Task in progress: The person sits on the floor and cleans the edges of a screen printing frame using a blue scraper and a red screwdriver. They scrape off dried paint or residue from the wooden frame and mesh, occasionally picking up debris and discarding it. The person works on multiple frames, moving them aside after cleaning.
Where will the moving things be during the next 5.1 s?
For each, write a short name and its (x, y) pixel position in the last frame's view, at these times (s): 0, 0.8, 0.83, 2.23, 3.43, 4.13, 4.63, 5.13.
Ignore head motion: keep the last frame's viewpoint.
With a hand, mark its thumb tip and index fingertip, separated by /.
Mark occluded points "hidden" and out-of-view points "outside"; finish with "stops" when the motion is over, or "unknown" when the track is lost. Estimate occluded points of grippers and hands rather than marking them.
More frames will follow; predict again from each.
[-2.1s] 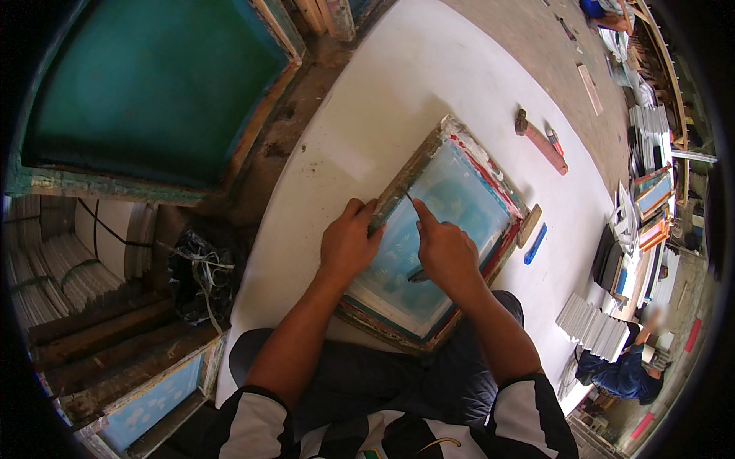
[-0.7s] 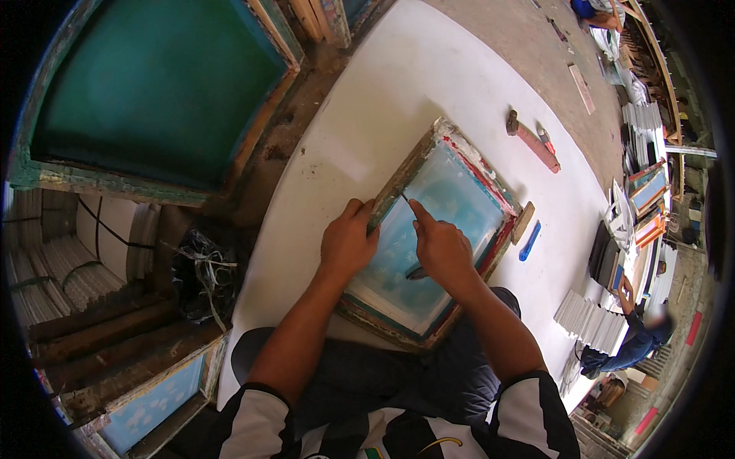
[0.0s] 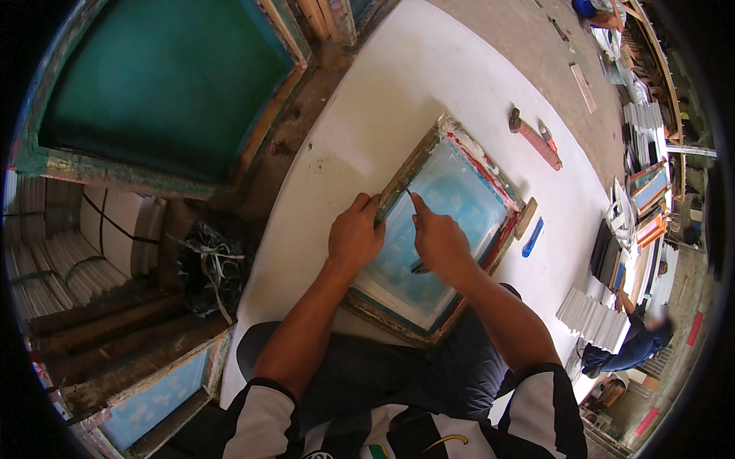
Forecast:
right hand: (418, 223)/(416, 194) (417, 221)/(416, 194) (418, 221)/(416, 194) (425, 205)/(412, 196) (419, 225)/(416, 202) (424, 232)/(417, 198) (424, 231)/(416, 198) (418, 223)/(410, 191)

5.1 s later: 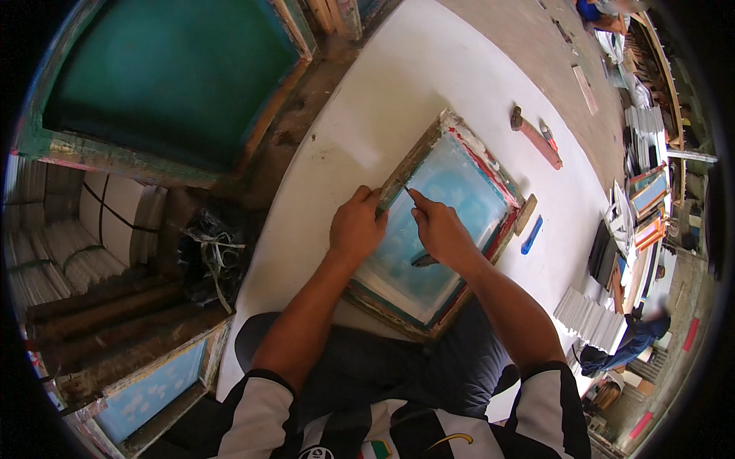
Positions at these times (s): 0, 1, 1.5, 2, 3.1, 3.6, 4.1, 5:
red-handled screwdriver: (413, 199) (406, 204) (400, 200) (403, 203) (404, 206) (408, 215) (411, 197) (408, 196)
right hand: (419, 217)/(412, 185) (416, 228)/(410, 201) (409, 228)/(411, 200) (412, 232)/(409, 199) (405, 224)/(405, 195) (411, 217)/(403, 210) (421, 223)/(416, 196) (418, 226)/(415, 192)

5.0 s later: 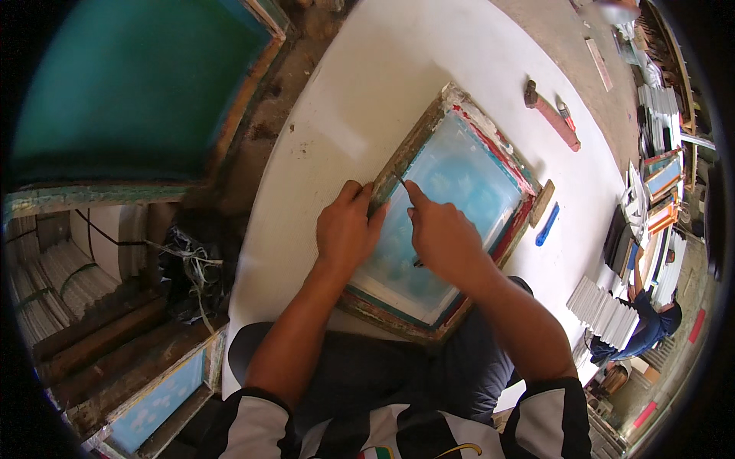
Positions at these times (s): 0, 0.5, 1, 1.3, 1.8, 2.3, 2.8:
red-handled screwdriver: (408, 189) (387, 164) (418, 218) (437, 216) (412, 226) (450, 201) (445, 323)
left hand: (385, 206)/(372, 187) (388, 203)/(376, 185) (390, 204)/(374, 183) (384, 204)/(368, 184) (370, 204)/(347, 197) (348, 255)/(323, 225) (470, 378)/(459, 348)
right hand: (421, 223)/(417, 182) (401, 197)/(396, 162) (420, 231)/(426, 206) (434, 228)/(437, 212) (412, 240)/(414, 226) (441, 209)/(445, 200) unknown

